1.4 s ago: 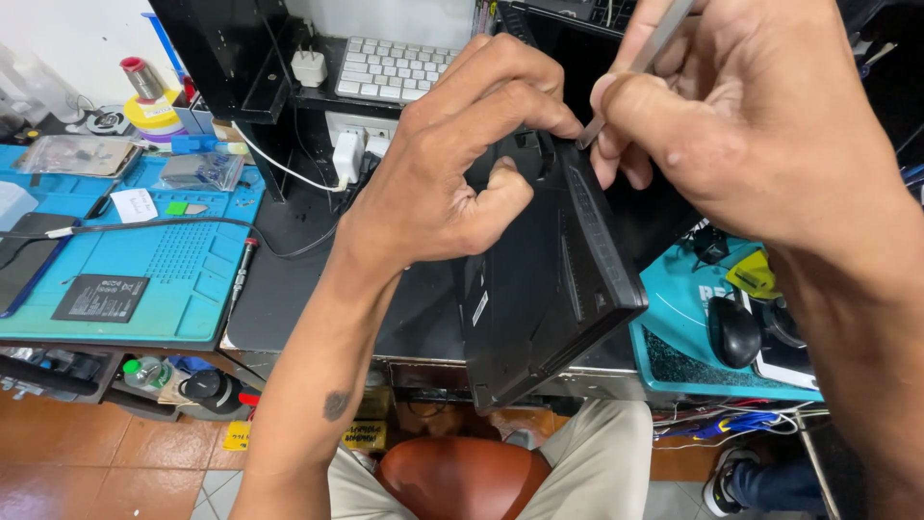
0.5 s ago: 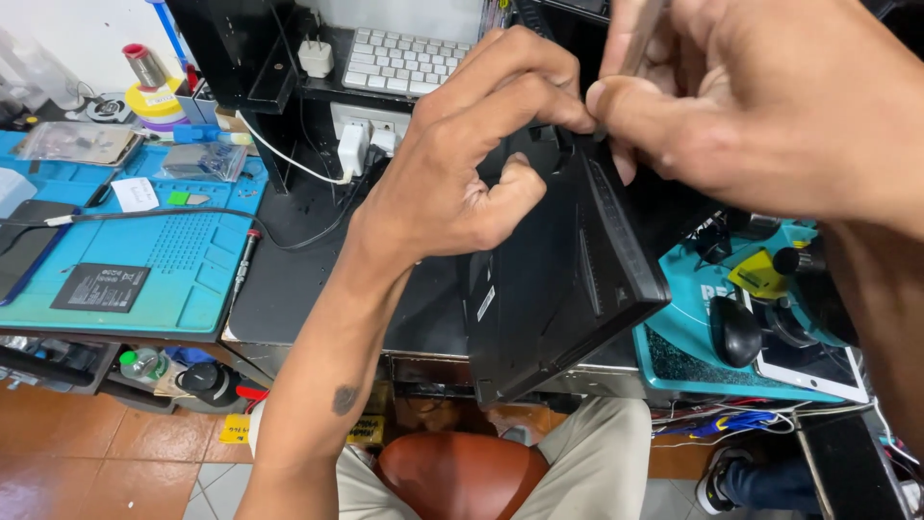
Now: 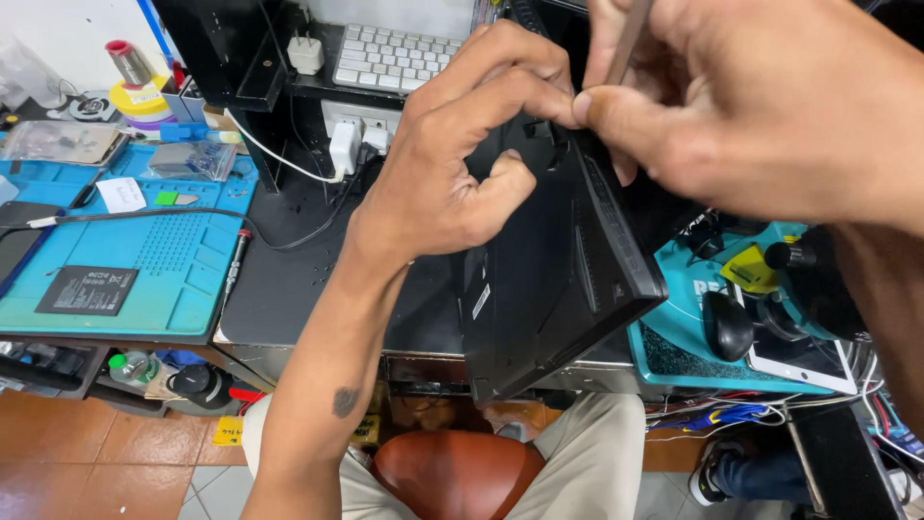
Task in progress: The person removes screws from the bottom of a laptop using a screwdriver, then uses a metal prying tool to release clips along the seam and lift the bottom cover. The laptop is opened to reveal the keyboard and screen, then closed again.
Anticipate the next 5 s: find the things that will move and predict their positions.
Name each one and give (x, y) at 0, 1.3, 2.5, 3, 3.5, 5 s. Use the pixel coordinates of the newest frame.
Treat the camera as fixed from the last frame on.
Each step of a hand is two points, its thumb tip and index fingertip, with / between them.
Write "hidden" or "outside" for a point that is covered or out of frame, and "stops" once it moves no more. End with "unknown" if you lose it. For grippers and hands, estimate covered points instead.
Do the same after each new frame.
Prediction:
black laptop with red keyboard: (569, 234) (576, 223) (602, 212) (602, 212) (618, 222) (624, 203)
metal tweezers: (630, 40) (786, 78) (648, 381) (769, 426) (719, 259) (681, 348)
left hand: (502, 155)/(561, 123) (500, 156)/(575, 121) (482, 279)/(501, 208) (603, 379)/(657, 201) (651, 353)/(656, 191) (682, 223)/(652, 179)
right hand: (590, 107)/(620, 146) (636, 105)/(684, 101) (614, 447)/(665, 327) (715, 374)/(721, 369) (695, 222)/(674, 214) (642, 320)/(679, 319)

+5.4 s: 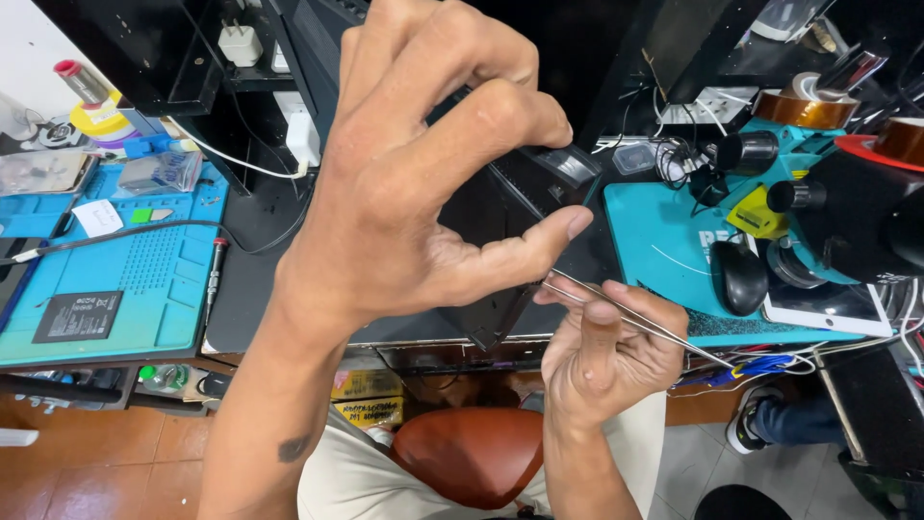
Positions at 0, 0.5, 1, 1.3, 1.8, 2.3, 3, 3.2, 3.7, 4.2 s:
black laptop with red keyboard: (498, 181) (497, 191) (492, 190) (489, 186) (491, 188) (480, 183) (526, 145) (536, 138) (556, 138) (560, 139)
metal tweezers: (640, 321) (630, 307) (599, 371) (620, 343) (623, 340) (625, 305) (710, 317) (726, 311) (773, 291) (747, 335)
left hand: (588, 185)/(541, 144) (610, 192)/(546, 156) (608, 188)/(549, 151) (602, 190)/(544, 154) (604, 189)/(546, 159) (593, 194)/(543, 155) (612, 192)/(575, 165) (620, 185)/(574, 167) (612, 178)/(583, 163) (623, 171)/(592, 157)
right hand: (598, 299)/(616, 288) (602, 283)/(613, 284) (576, 314)/(594, 325) (585, 304)/(600, 312) (584, 299)/(595, 298) (589, 284)/(588, 273) (579, 282)/(601, 277) (582, 284)/(604, 277) (611, 274)/(643, 264) (600, 278)/(640, 280)

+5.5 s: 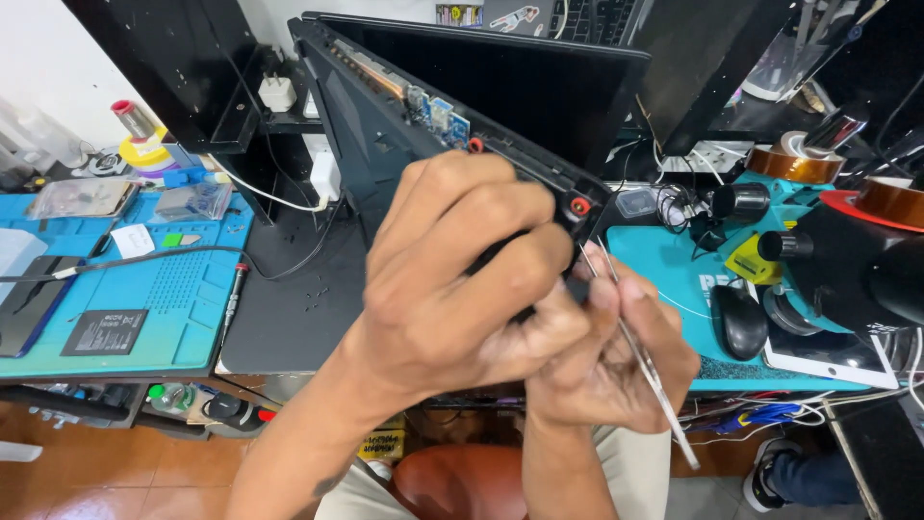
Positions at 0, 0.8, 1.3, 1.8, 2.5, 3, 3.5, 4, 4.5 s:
black laptop with red keyboard: (462, 181) (510, 185) (481, 200) (522, 188) (500, 185) (441, 236) (477, 300) (463, 299) (464, 293)
metal tweezers: (638, 351) (594, 299) (637, 309) (588, 288) hidden hidden hidden hidden hidden
left hand: (528, 244)/(538, 262) (572, 236)/(557, 210) (554, 255)/(508, 180) (554, 261)/(515, 189) (555, 264)/(506, 186) (451, 382)/(355, 275) (376, 407)/(301, 345) (349, 377)/(303, 362) (346, 350)/(295, 353)
right hand: (604, 295)/(629, 308) (582, 325)/(587, 299) (583, 212)/(558, 184) (588, 318)/(582, 292) (588, 206)/(574, 216) (599, 235)/(590, 272) (557, 183)/(566, 193) (466, 176)/(488, 186) (461, 173)/(476, 169)

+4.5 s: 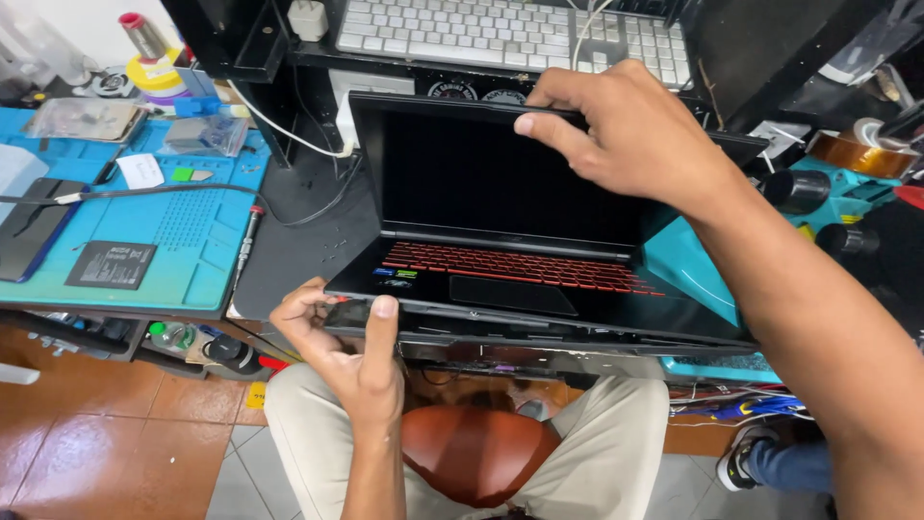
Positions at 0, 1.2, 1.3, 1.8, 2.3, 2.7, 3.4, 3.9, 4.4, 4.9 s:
black laptop with red keyboard: (513, 253) (530, 245) (532, 243) (532, 242) (530, 242) (529, 242) (523, 247) (511, 288) (505, 241) (514, 235)
left hand: (382, 301)/(327, 298) (379, 307)/(325, 300) (380, 305)/(325, 299) (380, 302)/(327, 297) (381, 299)/(326, 295) (381, 296)/(325, 292) (382, 308)/(322, 297) (383, 371)/(330, 354) (401, 324)/(327, 289) (407, 267)/(330, 242)
right hand: (523, 120)/(537, 117) (725, 341)/(771, 332) (725, 341)/(772, 331) (722, 339)/(757, 325) (724, 331)/(756, 318) (724, 336)/(763, 318) (665, 368)/(700, 327) (601, 406)/(606, 367) (619, 326)/(629, 303) (616, 143)/(597, 78)

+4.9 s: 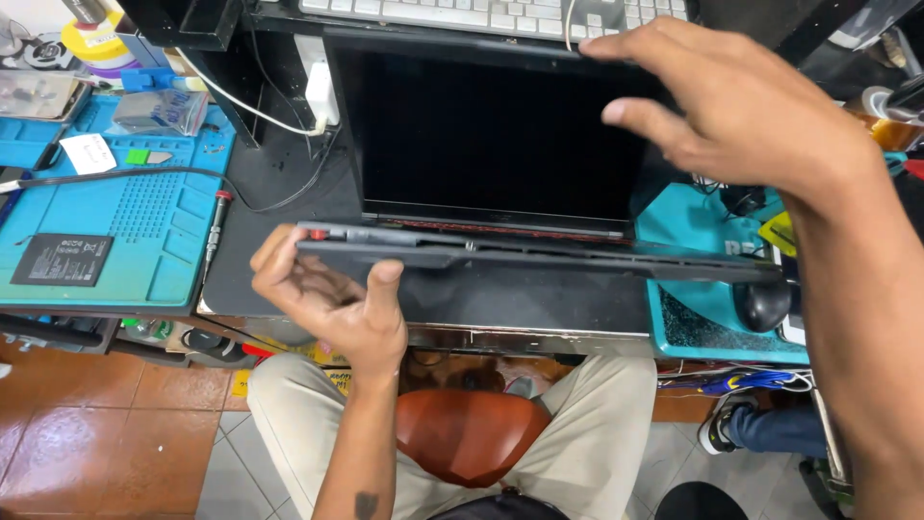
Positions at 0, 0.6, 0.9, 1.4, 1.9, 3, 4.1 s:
black laptop with red keyboard: (505, 224) (521, 195) (517, 185) (520, 190) (556, 236) (501, 307) (497, 287)
left hand: (388, 263)/(301, 237) (389, 172)/(309, 145) (386, 175)/(303, 135) (382, 250)/(306, 222) (484, 434)/(470, 351) (270, 331)/(317, 263) (417, 397)/(353, 307)
right hand: (616, 118)/(596, 44) (594, 142)/(536, 99) (585, 116)/(551, 121) (536, 194)/(555, 151) (719, 234)/(715, 202) (518, 406)/(526, 362) (493, 364)/(497, 370)

